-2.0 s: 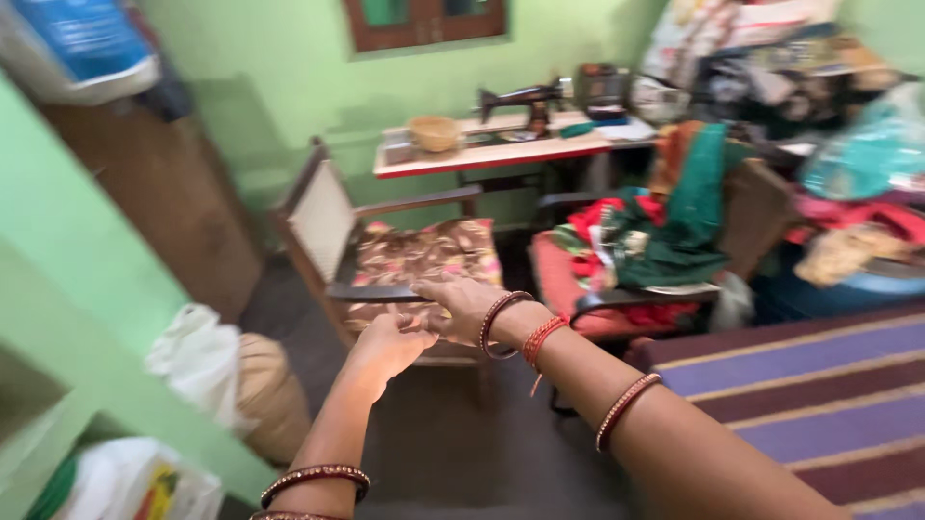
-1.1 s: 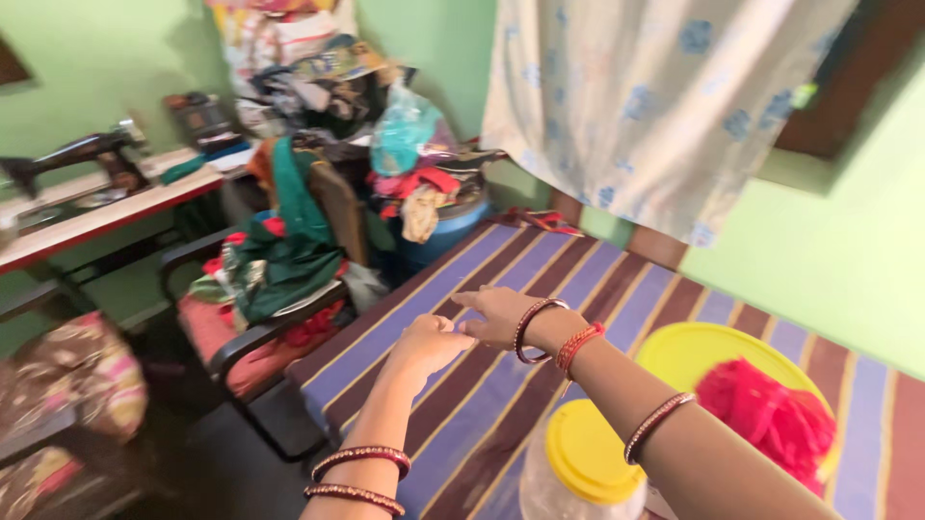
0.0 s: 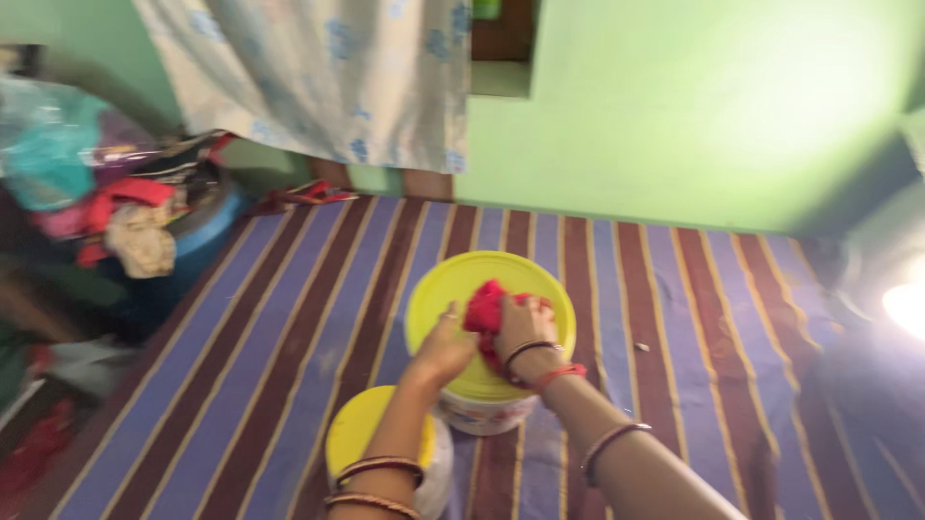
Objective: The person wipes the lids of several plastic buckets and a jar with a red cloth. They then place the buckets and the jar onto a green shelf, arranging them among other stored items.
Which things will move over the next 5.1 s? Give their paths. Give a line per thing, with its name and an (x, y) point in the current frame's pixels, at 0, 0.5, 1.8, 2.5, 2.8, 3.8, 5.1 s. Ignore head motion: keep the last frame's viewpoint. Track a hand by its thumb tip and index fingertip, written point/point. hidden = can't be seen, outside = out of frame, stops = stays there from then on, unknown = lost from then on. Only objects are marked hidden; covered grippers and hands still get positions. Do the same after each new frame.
red cloth: (494, 315) (504, 300) (390, 289) (411, 342) (411, 342) (411, 342) hidden
floral white bucket with yellow lid: (486, 347) (532, 333) (512, 326) (510, 335) (512, 334) (489, 283) hidden
left hand: (478, 334)/(450, 302) (463, 326)/(438, 307) (373, 325)/(337, 328) (446, 305)/(431, 319) (449, 305)/(427, 335) (403, 239)/(404, 267) unknown
right hand: (494, 332)/(508, 298) (514, 319)/(495, 281) (389, 271)/(416, 248) (558, 280)/(577, 301) (567, 296)/(599, 324) (548, 208)/(546, 217) unknown

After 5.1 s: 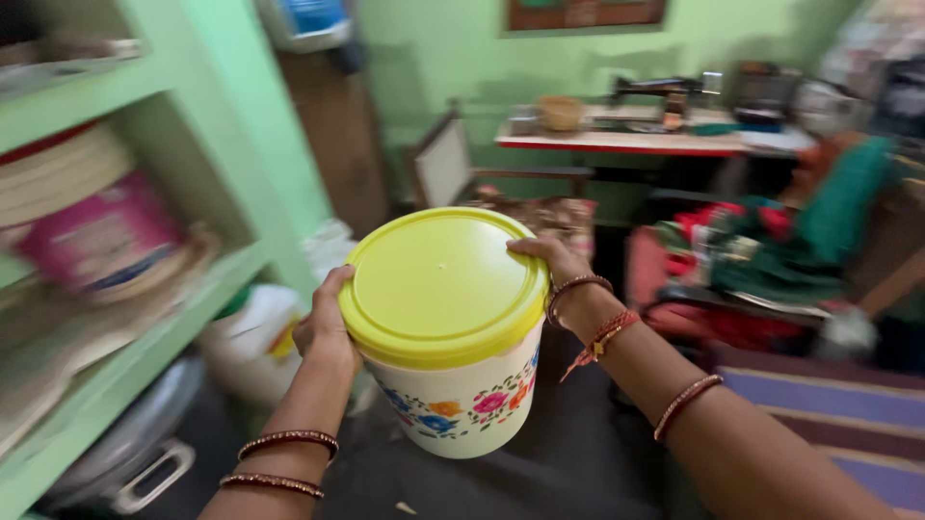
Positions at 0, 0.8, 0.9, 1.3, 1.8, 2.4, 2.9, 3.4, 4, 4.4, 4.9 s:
floral white bucket with yellow lid: (447, 329) (191, 371) (165, 359) (65, 303) (26, 291) (33, 306) (1, 294) outside outside outside outside
left hand: (349, 268)/(354, 290) (43, 378)/(59, 415) (13, 375)/(24, 410) outside outside outside (65, 397)/(11, 392) (69, 400)/(8, 401) (92, 402)/(36, 397) (99, 400)/(39, 393) (67, 359)/outside
right hand: (513, 246)/(506, 254) (223, 280)/(231, 293) (193, 268)/(202, 281) (103, 215)/(108, 225) (57, 206)/(70, 215) (79, 212)/(112, 236) (93, 340)/(122, 271) (89, 372)/(140, 297) (74, 372)/(130, 305) (40, 373)/(98, 319) (86, 351)/(104, 303)

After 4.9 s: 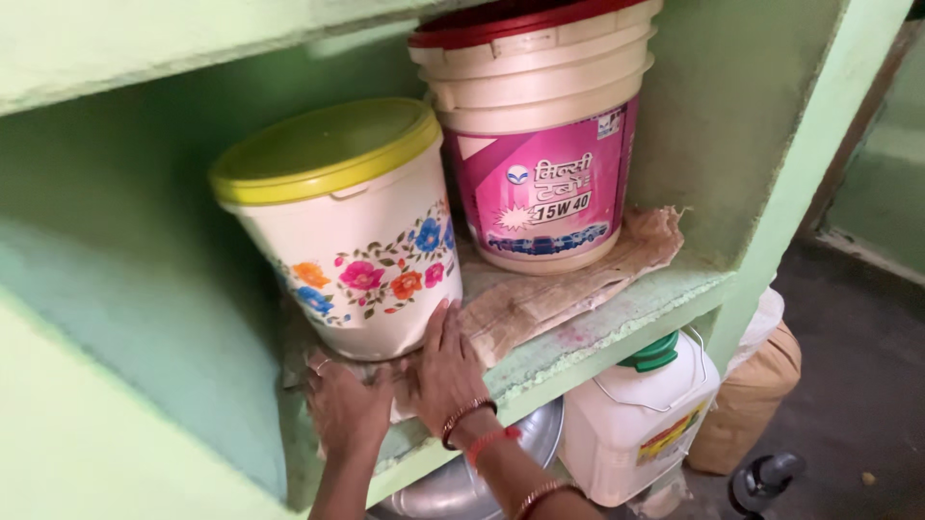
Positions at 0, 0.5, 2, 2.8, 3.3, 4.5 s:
floral white bucket with yellow lid: (344, 231) (318, 227) (305, 207) (329, 230) stops
left hand: (385, 367)/(321, 347) (387, 336)/(301, 346) (381, 303)/(363, 337) (431, 477)/(386, 427) outside/(454, 484) unknown
right hand: (407, 364)/(449, 303) (404, 356)/(423, 302) (393, 372)/(405, 314) (443, 453)/(440, 397) outside/(535, 468) unknown

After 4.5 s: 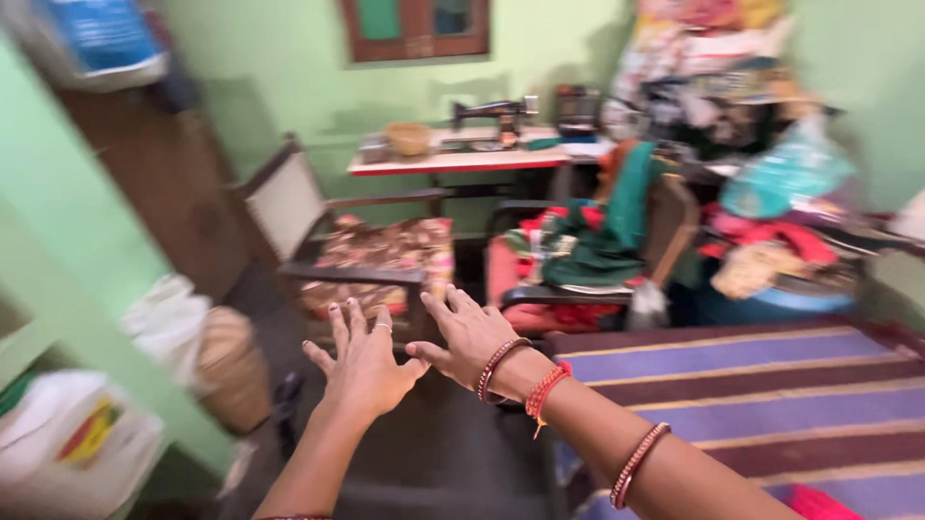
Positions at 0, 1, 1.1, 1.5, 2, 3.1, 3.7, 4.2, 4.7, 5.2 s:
large clear jar with yellow lid: hidden outside outside outside outside (342, 410) outside hidden hidden hidden
left hand: (425, 366)/(377, 308) outside outside outside outside (366, 500)/(233, 331) outside unknown
right hand: (410, 354)/(429, 292) outside outside outside outside (353, 351)/(384, 233) outside unknown

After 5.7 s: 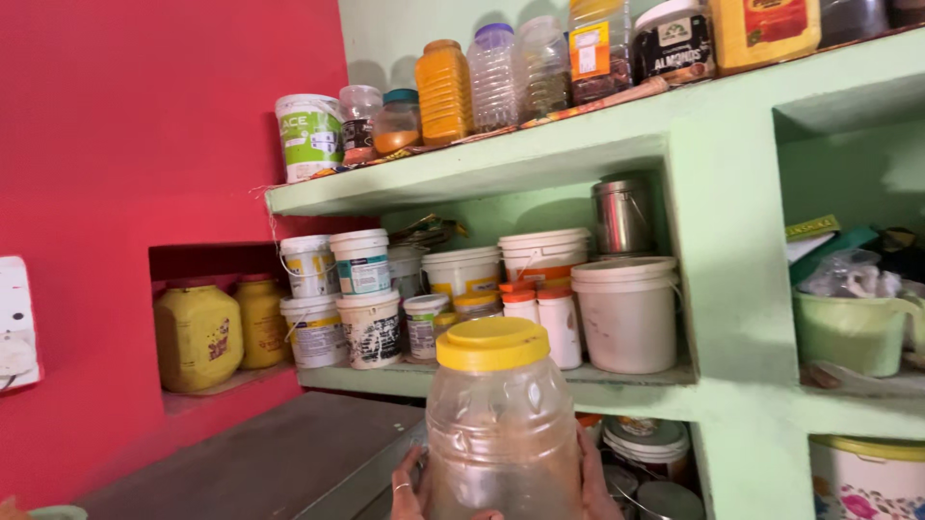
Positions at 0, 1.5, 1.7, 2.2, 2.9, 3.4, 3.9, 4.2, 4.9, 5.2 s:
large clear jar with yellow lid: (502, 430) (348, 362) (355, 328) stops
small clear jar with yellow lid: (445, 322) (445, 322) (446, 324) (447, 327) (546, 270) (597, 270) (566, 268) stops
small white tub with green label: (425, 326) (425, 326) (425, 326) (425, 326) (425, 326) (425, 326) (425, 326) (452, 328) (462, 327) (458, 304)
left hand: (481, 503)/(417, 454) (374, 405)/(307, 360) (398, 388)/(359, 343) (460, 373)/(441, 355) (557, 291)/(542, 281) (595, 299)/(596, 284) (490, 290)/(488, 274) (436, 314)/(430, 314) (451, 302)/(438, 313) (447, 290)/(441, 299)
right hand: (542, 468)/(588, 417) (393, 404)/(393, 355) (418, 358)/(424, 319) (441, 344)/(451, 323) (549, 275)/(563, 241) (613, 275)/(618, 243) (537, 269)/(547, 238) (469, 309)/(475, 288) (466, 313)/(470, 298) (466, 300)/(466, 281)

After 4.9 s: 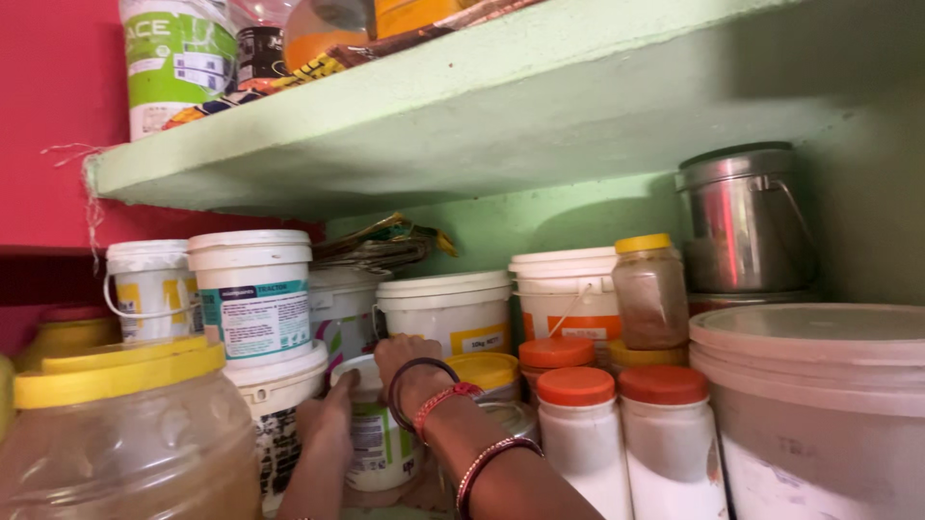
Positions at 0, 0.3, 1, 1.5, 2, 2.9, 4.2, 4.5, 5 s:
large clear jar with yellow lid: (127, 441) (127, 441) (127, 441) (127, 441) (127, 441) (277, 419) (268, 422) (325, 408) (325, 408)
small white tub with green label: (376, 426) (363, 385) (465, 338) (454, 350) (389, 338) stops
left hand: (354, 373)/(333, 394) (343, 355)/(333, 370) (431, 323)/(416, 305) (421, 415)/(398, 377) (127, 497)/outside (212, 454)/(177, 440) (275, 507)/(227, 474) (459, 448)/(423, 384) (625, 509)/(540, 432)
right hand: (384, 396)/(390, 363) (380, 373)/(381, 333) (474, 299)/(489, 267) (459, 310)/(475, 271) (186, 501)/(258, 368) outside/(317, 435) outside/(316, 444) (492, 475)/(476, 403) (637, 510)/(624, 390)

